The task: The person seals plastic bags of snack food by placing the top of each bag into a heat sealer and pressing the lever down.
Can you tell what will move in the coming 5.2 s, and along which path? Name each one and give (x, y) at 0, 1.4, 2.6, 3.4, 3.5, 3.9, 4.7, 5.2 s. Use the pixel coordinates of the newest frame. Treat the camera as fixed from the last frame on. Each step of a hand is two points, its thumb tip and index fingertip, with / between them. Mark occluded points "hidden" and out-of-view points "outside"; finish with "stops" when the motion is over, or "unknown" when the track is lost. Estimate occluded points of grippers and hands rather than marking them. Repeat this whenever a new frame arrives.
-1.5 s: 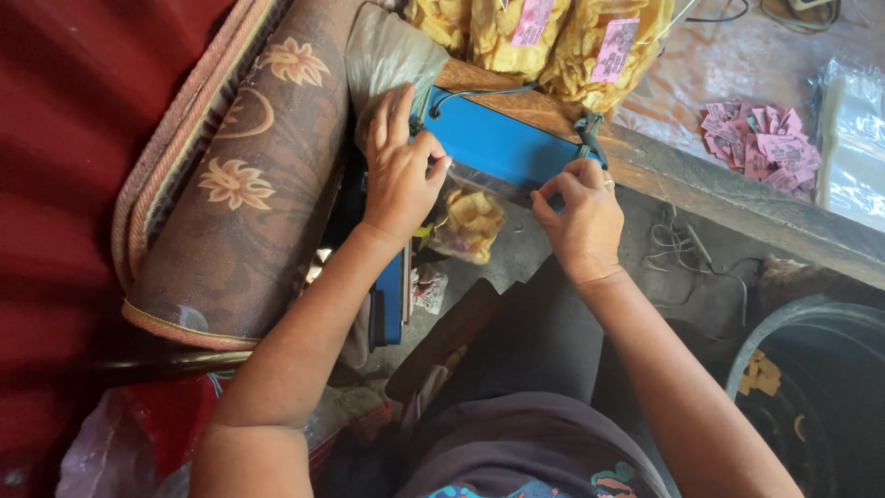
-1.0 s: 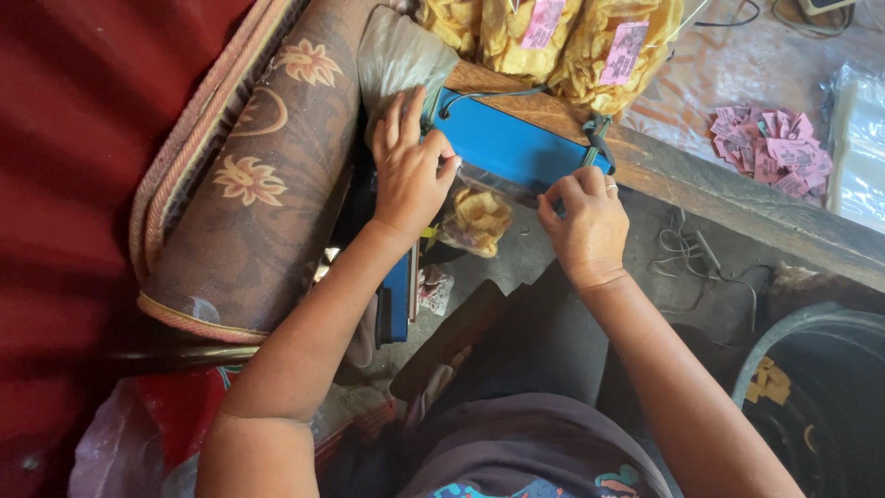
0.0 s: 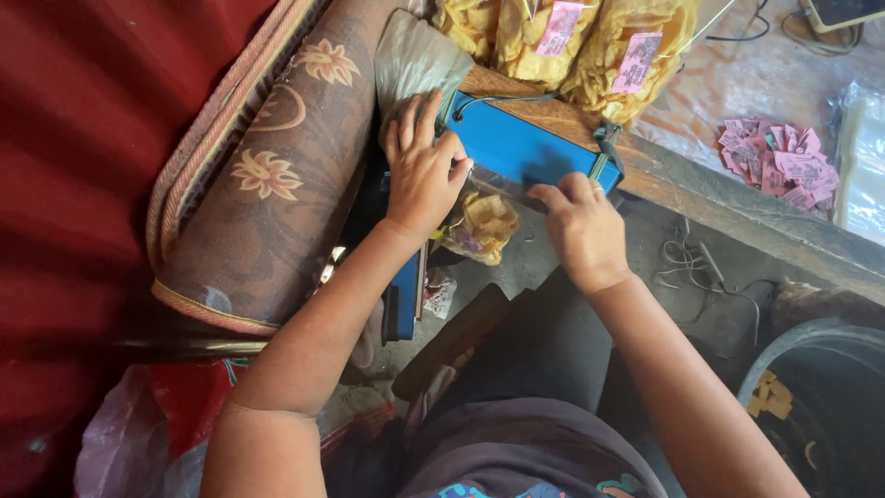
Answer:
blue heat sealer lever: (404, 274) (404, 274) (407, 266) (490, 221) (492, 220) (493, 217) (482, 201) (478, 199)
clear bag of chips with pink label: (483, 224) (489, 231) (485, 233) (483, 247) (483, 246) (486, 244) (480, 230) (478, 231)
left hand: (465, 159)/(451, 166) (449, 159)/(536, 171) (451, 157)/(531, 210) (458, 157)/(533, 209) (459, 157)/(533, 211) (460, 152)/(531, 207) (467, 231)/(449, 185) (481, 227)/(476, 196)
right hand: (554, 205)/(535, 192) (566, 216)/(555, 205) (423, 325)/(394, 291) (542, 279)/(602, 228) (545, 277)/(610, 225) (546, 270)/(620, 216) (542, 259)/(635, 206) unknown

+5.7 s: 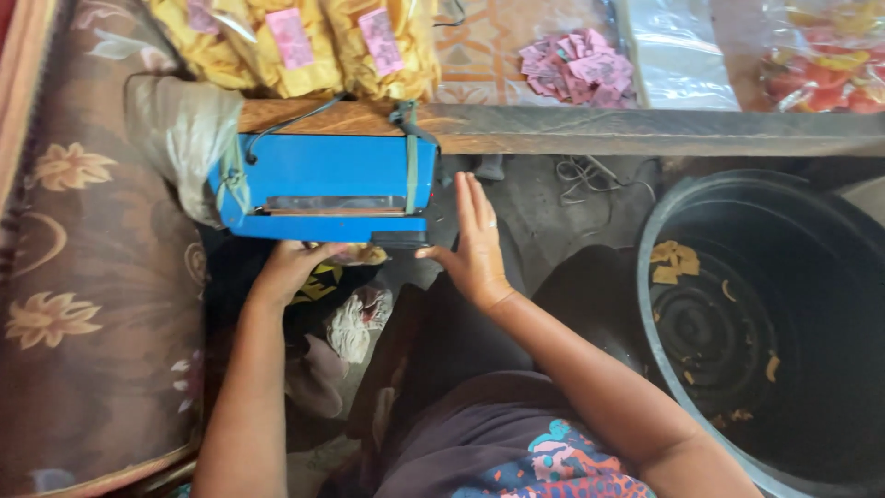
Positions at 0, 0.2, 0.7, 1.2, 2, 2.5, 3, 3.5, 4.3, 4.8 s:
blue heat sealer lever: (326, 228) (329, 229) (330, 230) (329, 230) (332, 231) (327, 236) (281, 296) stops
clear bag of chips with pink label: (350, 253) (351, 256) (355, 256) (357, 255) (350, 259) (347, 257) (345, 241) (342, 253) (346, 232) (346, 232)
left hand: (350, 260)/(338, 233) (347, 256)/(337, 224) (354, 246)/(322, 214) (353, 241)/(299, 210) (349, 237)/(289, 217) (362, 259)/(312, 218) (366, 252)/(328, 220) (343, 234)/(299, 206) (267, 279)/(257, 254) (237, 293)/(226, 272)
right hand: (413, 256)/(461, 175) (414, 256)/(459, 176) (415, 256)/(461, 173) (415, 257)/(463, 171) (418, 259)/(464, 170) (417, 267)/(411, 239) (385, 245)/(379, 217) (300, 215)/(275, 185) (397, 160)/(378, 162) outside

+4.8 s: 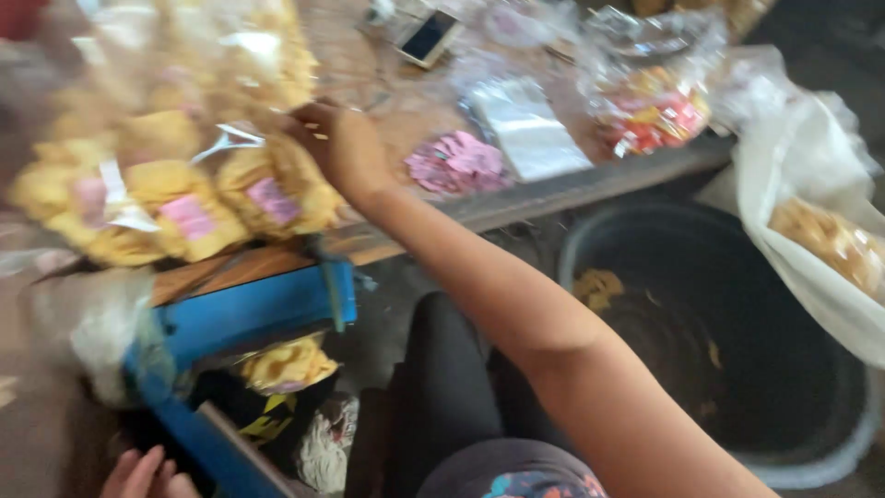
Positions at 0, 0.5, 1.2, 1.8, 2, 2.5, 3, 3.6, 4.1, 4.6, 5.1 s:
clear bag of chips with pink label: (277, 191) (345, 193) (398, 333) (412, 341) (423, 365) (438, 375) (423, 375) (436, 373) (413, 301) (424, 341) (438, 429)
left hand: (172, 473)/(157, 454) (310, 375)/(283, 317) (405, 363)/(371, 308) (429, 383)/(385, 303) (429, 387)/(399, 329) (371, 354)/(376, 314) (388, 337)/(400, 318) (396, 346)/(412, 349) (373, 285)/(377, 281) (403, 385)/(411, 393) (412, 446)/(409, 438)
right hand: (283, 124)/(288, 125) (356, 82)/(374, 90) (470, 399)/(450, 297) (459, 401)/(449, 314) (459, 385)/(444, 326) (467, 343)/(447, 325) (450, 339)/(439, 332) (476, 305)/(470, 314) (460, 266)/(459, 267) (457, 371)/(459, 371) (447, 318)/(437, 333)

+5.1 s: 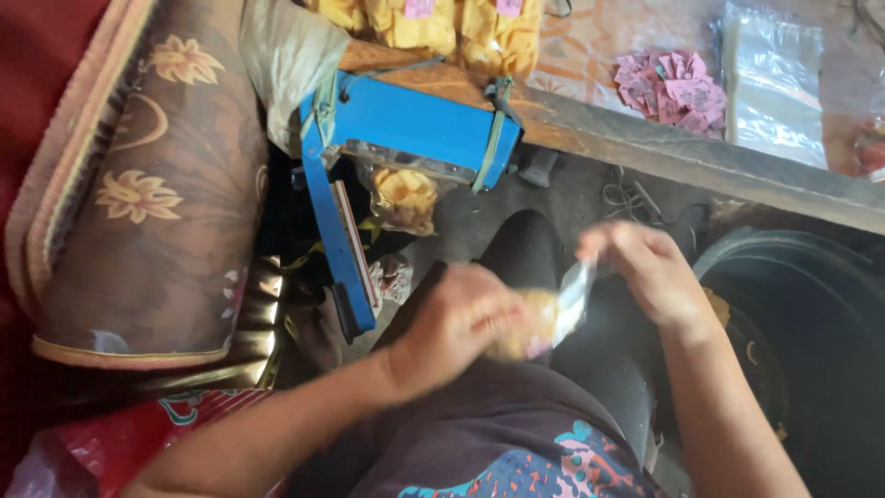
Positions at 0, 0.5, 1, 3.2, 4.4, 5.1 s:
clear bag of chips with pink label: (405, 195) (404, 200) (405, 197) outside hidden hidden
clear bag of chips with pink label: (532, 321) (492, 352) (491, 347) (562, 376) (406, 199) (396, 202)
left hand: (527, 316)/(524, 308) (511, 390)/(517, 392) (514, 388)/(520, 391) (492, 348)/(499, 363) (379, 166)/(378, 158) (370, 147)/(352, 146)
right hand: (605, 230)/(579, 239) (448, 186)/(463, 187) (448, 185)/(461, 192) (643, 401)/(617, 378) (477, 176)/(486, 173) (458, 168)/(471, 168)

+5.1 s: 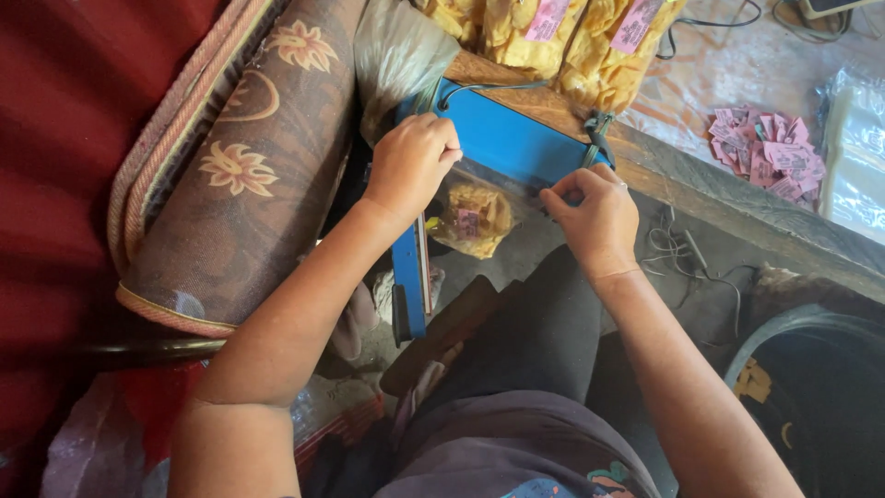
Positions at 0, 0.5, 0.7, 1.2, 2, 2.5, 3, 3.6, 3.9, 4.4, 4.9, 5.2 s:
blue heat sealer lever: (409, 263) (409, 263) (409, 263) (409, 263) (409, 263) (409, 263) (409, 263) (409, 263) (409, 263) (412, 250) (477, 220) (486, 217)
clear bag of chips with pink label: (474, 217) (473, 217) (473, 216) (475, 215) (474, 214) (475, 213) (477, 213) (475, 221) (477, 222) (479, 224) (471, 242) (471, 239)
left hand: (459, 157)/(444, 154) (456, 152)/(445, 153) (457, 151)/(447, 153) (457, 148)/(450, 149) (458, 150)/(450, 147) (458, 149)/(450, 149) (455, 152)/(444, 152) (452, 158)/(540, 188) (448, 156)/(533, 200) stops
right hand: (544, 195)/(557, 197) (543, 199)/(558, 200) (544, 198)/(557, 199) (544, 196)/(558, 199) (544, 195)/(560, 198) (543, 197)/(560, 199) (543, 197)/(560, 200) (549, 203)/(572, 198) (548, 204)/(569, 200) (403, 378)/(375, 328) (528, 284)/(568, 229) (538, 272)/(601, 206)

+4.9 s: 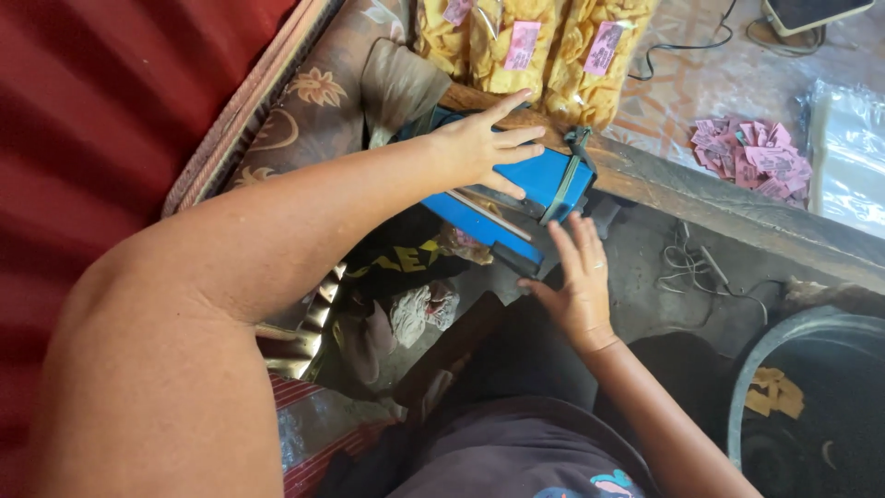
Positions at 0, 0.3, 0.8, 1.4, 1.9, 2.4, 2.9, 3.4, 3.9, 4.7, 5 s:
blue heat sealer lever: (470, 223) (478, 219) (479, 209) (467, 203) stops
clear bag of chips with pink label: (467, 243) (467, 241) (475, 233) (475, 233) (474, 232) (484, 229) (489, 227) (487, 229) (481, 233) stops
left hand: (444, 160)/(521, 198) (441, 164)/(521, 199) (465, 159)/(501, 134) (429, 224)/(415, 218) (466, 232)/(451, 193) (481, 217)/(472, 205) (492, 214)/(483, 201) (487, 215)/(481, 200) (483, 232)/(478, 199) (480, 226)/(437, 187) (484, 224)/(435, 183)
right hand: (523, 281)/(553, 225) (531, 269)/(581, 204) (528, 257)/(601, 192) (529, 258)/(567, 192) (531, 259)/(570, 187) (531, 258)/(567, 189) (529, 257)/(568, 190) (529, 257)/(569, 189) (529, 258)/(566, 189) (530, 256)/(586, 187) (530, 257)/(586, 188)

